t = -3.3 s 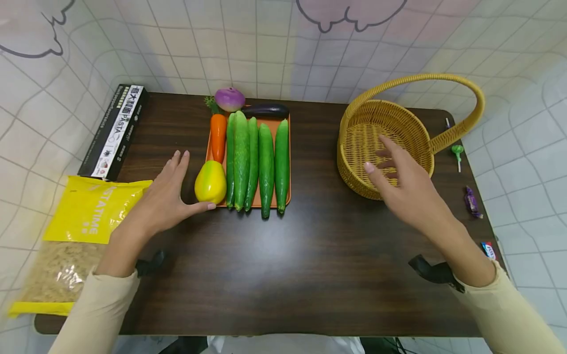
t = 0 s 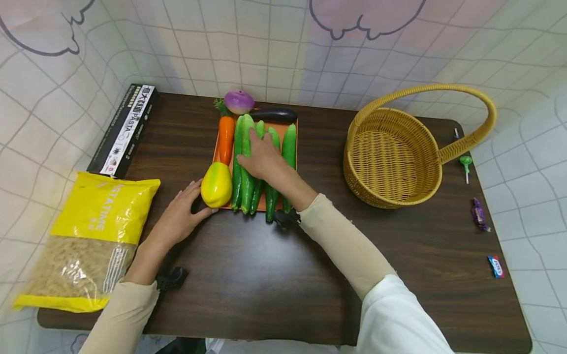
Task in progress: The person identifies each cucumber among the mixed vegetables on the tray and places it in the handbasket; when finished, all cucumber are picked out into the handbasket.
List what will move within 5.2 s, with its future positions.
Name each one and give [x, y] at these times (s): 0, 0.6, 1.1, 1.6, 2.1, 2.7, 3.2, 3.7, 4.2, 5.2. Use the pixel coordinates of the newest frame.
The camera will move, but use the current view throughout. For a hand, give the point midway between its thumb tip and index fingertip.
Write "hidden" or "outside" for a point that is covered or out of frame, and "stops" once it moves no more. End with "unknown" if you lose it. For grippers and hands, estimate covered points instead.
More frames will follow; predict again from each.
green cucumber: [247, 164] [252, 162] [288, 183] [359, 217] [387, 186] [371, 168] [378, 166] stops
green cucumber: [289, 157] [289, 157] [289, 157] [289, 157] [289, 157] [289, 157] [289, 157] [289, 157] [289, 157] [289, 172]
right hand: [246, 142] [249, 141] [286, 161] [353, 194] [378, 163] [360, 150] [371, 150] [350, 160] [291, 156] [284, 153]

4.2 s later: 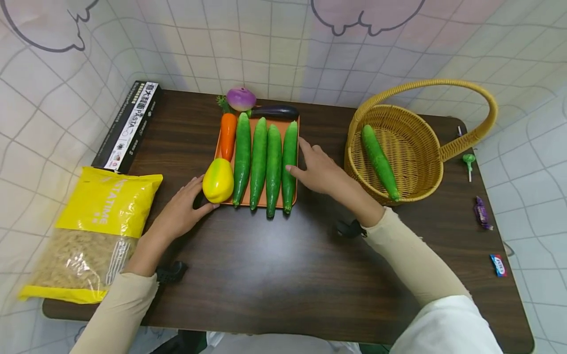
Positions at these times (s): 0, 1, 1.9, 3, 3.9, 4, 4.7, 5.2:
green cucumber: [290, 166] [288, 167] [288, 167] [297, 164] [354, 202] [369, 202] [396, 163] [402, 162]
right hand: [292, 153] [285, 150] [283, 154] [293, 150] [357, 190] [368, 189] [386, 147] [390, 147]

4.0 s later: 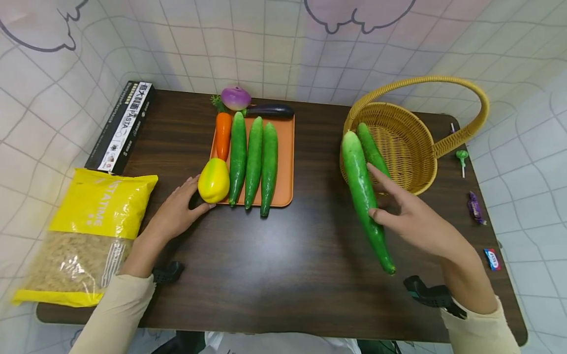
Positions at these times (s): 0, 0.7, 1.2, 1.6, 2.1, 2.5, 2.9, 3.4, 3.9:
green cucumber: [364, 200] [391, 160] [397, 159] [392, 159] stops
right hand: [364, 187] [381, 144] [384, 144] [380, 149] [374, 140] [296, 156] [268, 156] [266, 152] [272, 152]

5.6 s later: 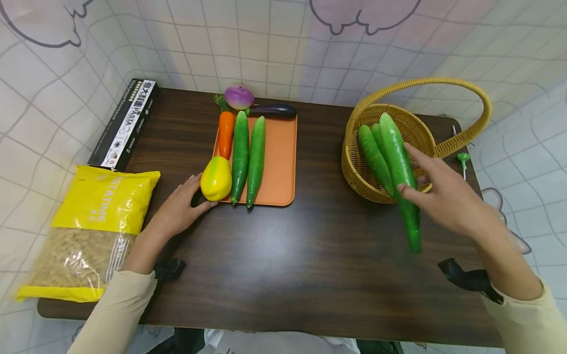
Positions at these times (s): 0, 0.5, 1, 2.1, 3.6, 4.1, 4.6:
green cucumber: [403, 180] [418, 165] [408, 159] [403, 157] stops
right hand: [394, 166] [403, 147] [395, 145] [304, 150] [258, 148] [259, 154] [262, 154]

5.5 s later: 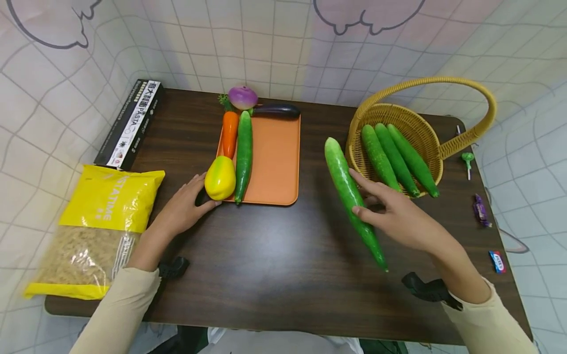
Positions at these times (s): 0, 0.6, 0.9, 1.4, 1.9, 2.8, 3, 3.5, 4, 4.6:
green cucumber: [353, 202] [387, 180] [380, 166] [369, 165] stops
green cucumber: [244, 157] [244, 157] [244, 157] [244, 157] [244, 157] [244, 157] [242, 158] [245, 159] [257, 162] [322, 198]
right hand: [348, 188] [378, 167] [369, 155] [364, 149] [314, 167] [243, 142] [241, 142] [244, 144] [255, 147] [316, 182]

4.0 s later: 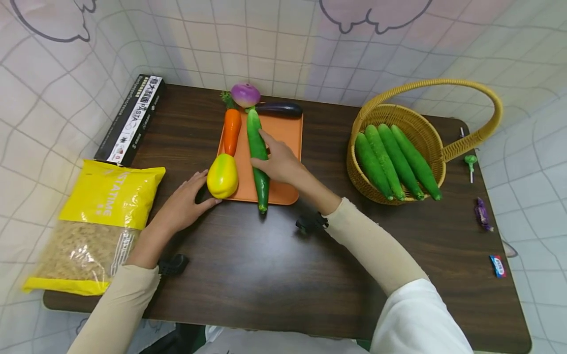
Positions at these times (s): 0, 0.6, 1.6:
green cucumber: [259, 160] [324, 198] hidden
right hand: [257, 146] [318, 182] unknown

